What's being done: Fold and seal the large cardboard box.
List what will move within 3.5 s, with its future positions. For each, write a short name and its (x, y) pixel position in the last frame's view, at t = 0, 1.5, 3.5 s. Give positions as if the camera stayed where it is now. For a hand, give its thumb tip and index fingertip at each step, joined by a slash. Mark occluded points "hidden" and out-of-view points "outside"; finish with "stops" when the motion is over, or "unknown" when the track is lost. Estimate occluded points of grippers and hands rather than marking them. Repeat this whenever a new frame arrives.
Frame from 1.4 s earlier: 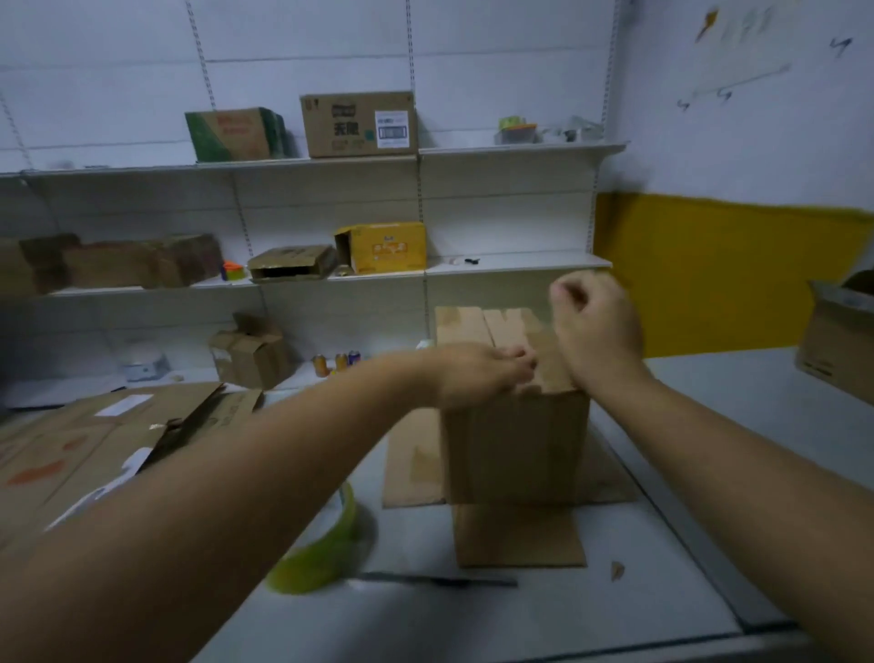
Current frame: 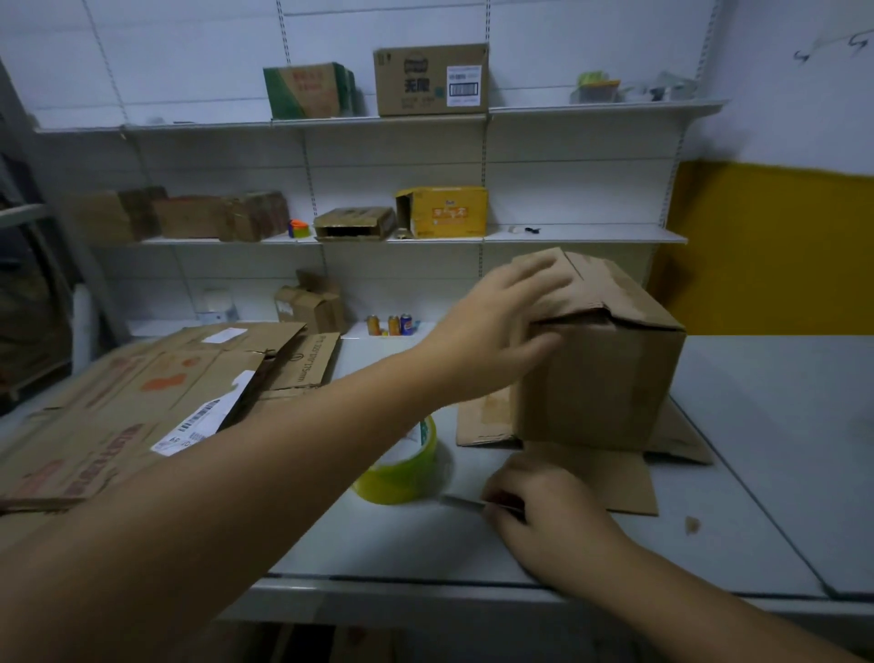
yellow-green tape roll: (399, 465) (379, 426) hidden
left hand: (559, 330)/(570, 272) (404, 354)/(407, 357) unknown
right hand: (475, 492)/(468, 489) (433, 457)/(447, 400) unknown

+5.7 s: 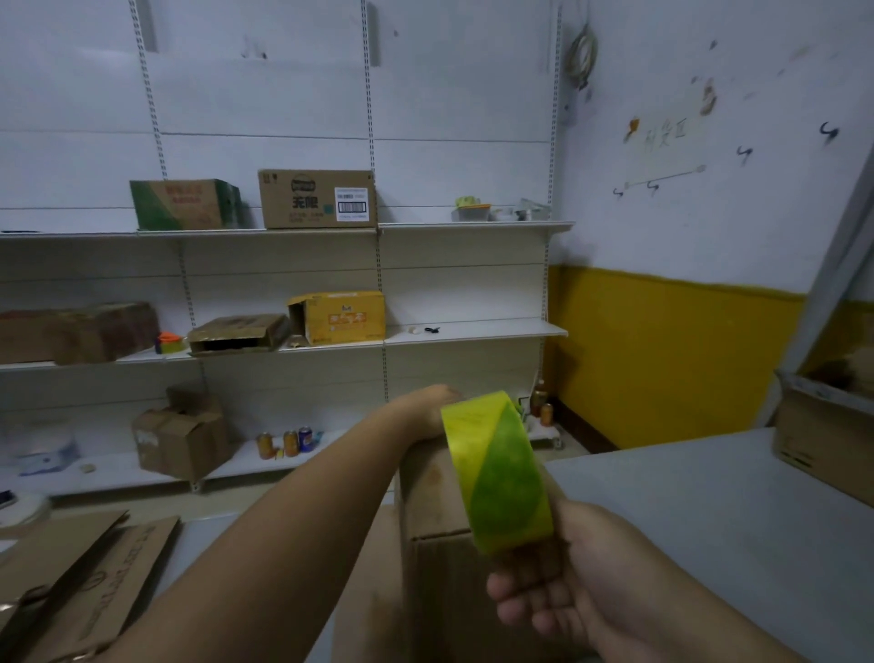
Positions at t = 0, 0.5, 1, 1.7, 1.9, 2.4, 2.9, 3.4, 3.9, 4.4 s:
brown cardboard box: hidden (471, 537) (468, 527) (484, 552) (487, 556) (483, 561) (475, 571) stops
yellow-green tape roll: hidden hidden (503, 636) outside outside outside outside outside outside outside
metal utility knife: hidden hidden outside outside outside outside (590, 613) (533, 626) (518, 599) (520, 595)

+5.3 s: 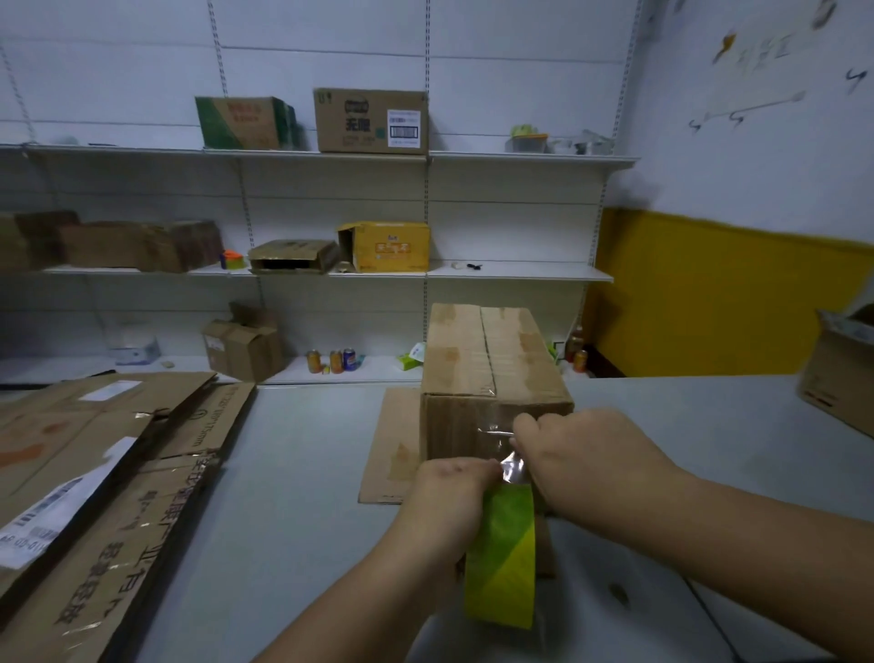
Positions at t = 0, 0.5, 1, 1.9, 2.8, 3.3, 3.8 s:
brown cardboard box: (489, 407) (489, 407) (489, 407) (489, 407) (496, 423) (521, 409) (521, 409)
yellow-green tape roll: (501, 554) (496, 563) (492, 560) (484, 582) (432, 611) (459, 606) (551, 608)
metal utility knife: (511, 435) (515, 435) (527, 442) (558, 436) (520, 394) (670, 493) (781, 560)
left hand: (503, 467)/(529, 488) (501, 470)/(533, 491) (500, 469)/(525, 485) (496, 491)/(523, 511) (450, 517)/(478, 528) (463, 502)/(499, 514) (530, 502)/(575, 508)
right hand: (536, 476)/(548, 459) (531, 446)/(518, 422) (537, 445)/(532, 438) (546, 434)/(572, 452) (481, 403)/(506, 378) (667, 483)/(679, 494) (527, 553)/(488, 498)

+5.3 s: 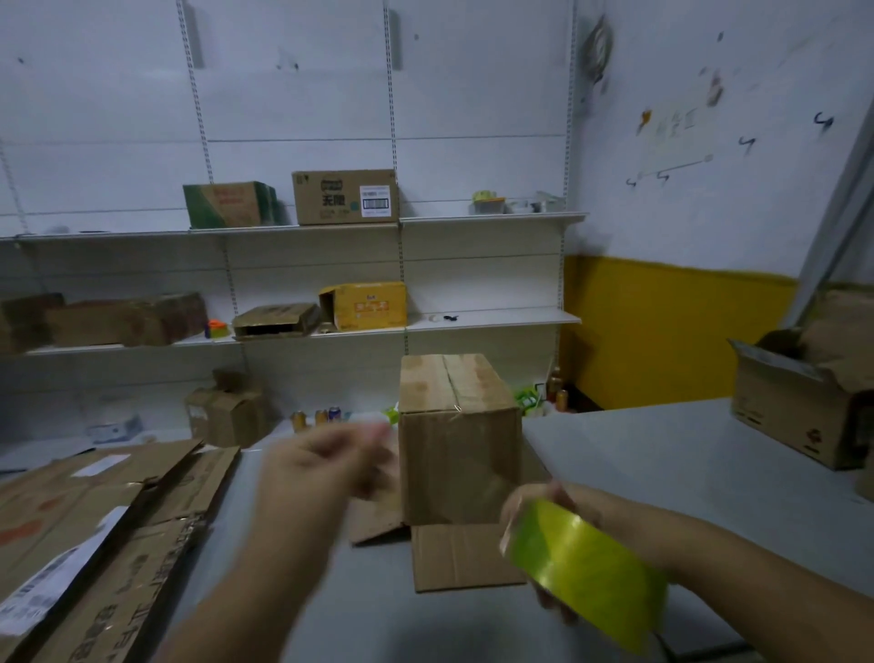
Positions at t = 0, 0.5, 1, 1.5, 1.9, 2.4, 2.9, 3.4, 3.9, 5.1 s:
yellow-green tape roll: hidden hidden (569, 577) (564, 576) (561, 599) (578, 550) (562, 605) (581, 575) (629, 418) (567, 447)

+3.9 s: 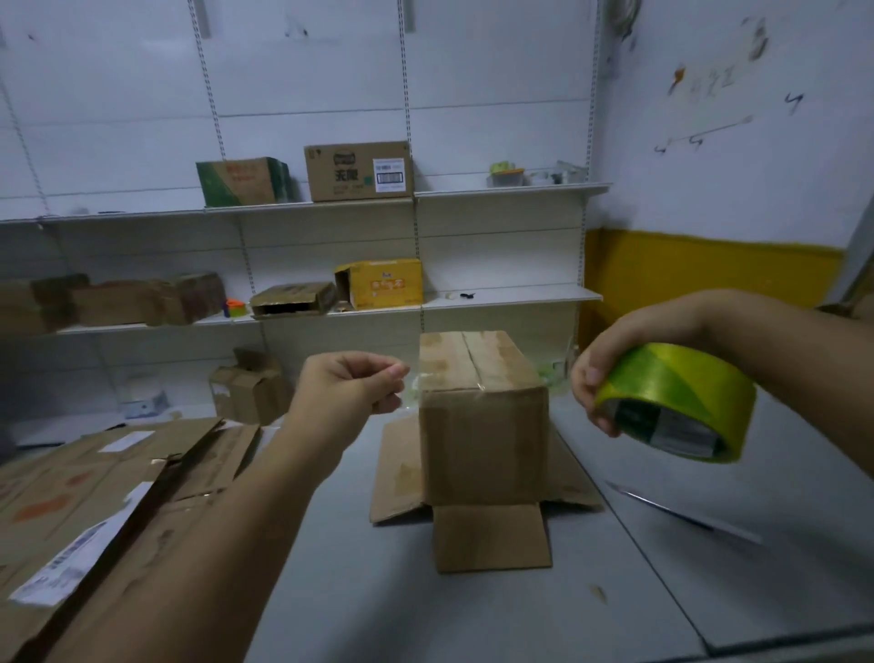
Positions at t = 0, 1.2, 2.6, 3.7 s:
brown cardboard box: (482, 424) (479, 422) (412, 466) (426, 447)
yellow-green tape roll: (675, 401) (598, 430) (560, 488) (592, 499)
left hand: (398, 368)/(407, 368) (418, 394)/(426, 377) (491, 457)/(495, 403) (517, 471)/(543, 482)
right hand: (593, 391)/(593, 417) (542, 405)/(542, 409) (479, 445)/(491, 462) (491, 426)/(498, 434)

